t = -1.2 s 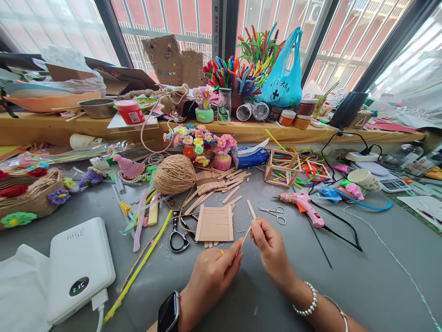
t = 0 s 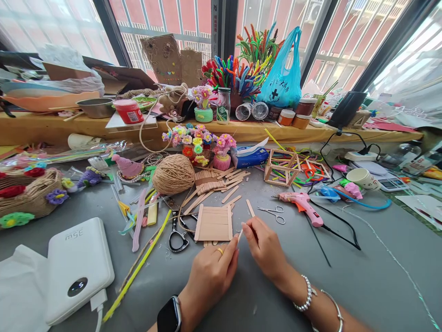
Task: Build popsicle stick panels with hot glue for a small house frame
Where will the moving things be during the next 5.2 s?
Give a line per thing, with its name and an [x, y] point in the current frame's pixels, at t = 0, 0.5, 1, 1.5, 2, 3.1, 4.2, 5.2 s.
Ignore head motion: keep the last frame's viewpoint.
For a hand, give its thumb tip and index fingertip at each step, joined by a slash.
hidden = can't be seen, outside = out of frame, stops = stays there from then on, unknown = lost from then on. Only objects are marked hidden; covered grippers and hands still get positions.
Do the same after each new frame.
wooden popsicle stick: [240, 234] [240, 235] [238, 234] [236, 231] [233, 232] [220, 234] [220, 242] [225, 245]
left hand: [235, 252]/[239, 239] [237, 252]/[240, 238] [232, 245]/[240, 241] [230, 235]/[236, 244] [229, 236]/[234, 244] [228, 240]/[235, 238] [227, 244]/[233, 251] [229, 247]/[235, 251]
right hand: [244, 226]/[245, 236] [246, 224]/[247, 238] [247, 226]/[249, 239] [248, 220]/[251, 236] [260, 209]/[261, 226] [234, 237]/[232, 246] [235, 245]/[228, 252] [234, 245]/[226, 259]

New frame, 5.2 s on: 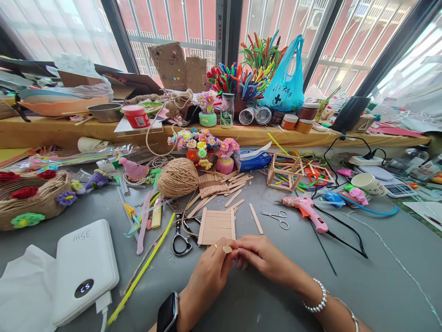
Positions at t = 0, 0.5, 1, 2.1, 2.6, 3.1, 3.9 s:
wooden popsicle stick: [229, 249] [230, 253] [229, 254] [230, 250] [232, 250] [217, 243] [242, 273]
left hand: [232, 252]/[239, 255] [231, 254]/[239, 257] [231, 253]/[241, 252] [230, 252]/[237, 258] [232, 252]/[238, 258] [226, 245]/[234, 246] [238, 263]/[245, 257]
right hand: [238, 249]/[230, 263] [237, 253]/[231, 259] [237, 250]/[230, 255] [234, 249]/[228, 260] [235, 251]/[229, 261] [242, 239]/[231, 238] [242, 245]/[233, 243]

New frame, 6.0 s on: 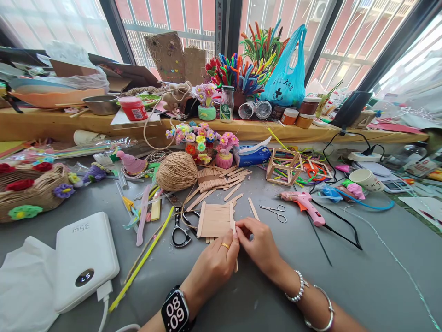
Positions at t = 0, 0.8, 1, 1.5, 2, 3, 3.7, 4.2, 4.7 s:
wooden popsicle stick: [235, 245] [229, 242] [222, 243] [219, 241] [218, 239] [235, 261] [229, 258] [229, 253] [231, 253]
left hand: [232, 248]/[239, 236] [231, 242]/[238, 237] [230, 239]/[234, 236] [229, 236]/[232, 238] [227, 233]/[230, 243] [236, 250]/[241, 254] [233, 248]/[239, 255] [231, 245]/[236, 251] [230, 247]/[235, 256]
right hand: [238, 229]/[234, 234] [239, 228]/[235, 230] [238, 226]/[237, 229] [238, 226]/[238, 232] [235, 231]/[235, 240] [239, 236]/[235, 243] [240, 235]/[237, 243] [235, 236]/[232, 238] [235, 237]/[233, 242]

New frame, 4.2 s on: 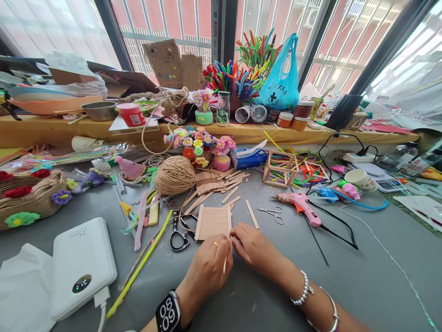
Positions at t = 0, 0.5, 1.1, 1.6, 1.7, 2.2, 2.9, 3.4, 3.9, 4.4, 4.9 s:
wooden popsicle stick: [227, 255] [229, 256] [227, 256] [224, 258] [223, 257] [224, 256] [226, 259] [220, 257] [214, 253] [215, 248] [216, 245]
right hand: [233, 239]/[230, 241] [233, 240]/[231, 245] [234, 235]/[232, 243] [236, 235]/[233, 244] [237, 235]/[233, 244] [235, 238]/[234, 242] [233, 237]/[235, 245] [238, 237]/[235, 245] [233, 237]/[234, 243] [232, 241]/[234, 251] [234, 239]/[238, 253]

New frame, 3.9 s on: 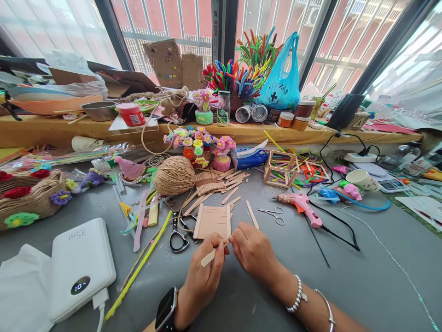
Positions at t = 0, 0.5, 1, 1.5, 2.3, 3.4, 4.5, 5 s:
wooden popsicle stick: [213, 254] [215, 249] [215, 246] [210, 243] [222, 247] [229, 260] [220, 245] [229, 251]
left hand: [221, 245]/[227, 251] [222, 243]/[227, 253] [224, 242]/[230, 252] [219, 238]/[228, 247] [226, 246]/[228, 248] [230, 250]/[235, 253] [226, 246]/[230, 246] [226, 246]/[231, 241]
right hand: [233, 238]/[234, 244] [232, 242]/[234, 252] [234, 240]/[238, 254] [234, 233]/[239, 249] [226, 241]/[224, 248] [233, 240]/[230, 246] [229, 244]/[227, 250] [229, 244]/[222, 243]

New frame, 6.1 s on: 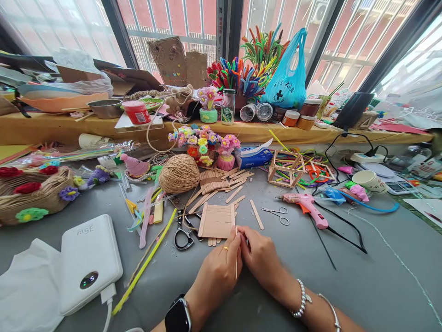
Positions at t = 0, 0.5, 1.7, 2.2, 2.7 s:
wooden popsicle stick: [236, 255] [236, 255] [242, 211] [249, 202] [252, 205]
right hand: [241, 235]/[234, 235] [242, 234]/[237, 233] [251, 223]/[248, 228] [256, 215]/[255, 221] [262, 208]/[263, 223]

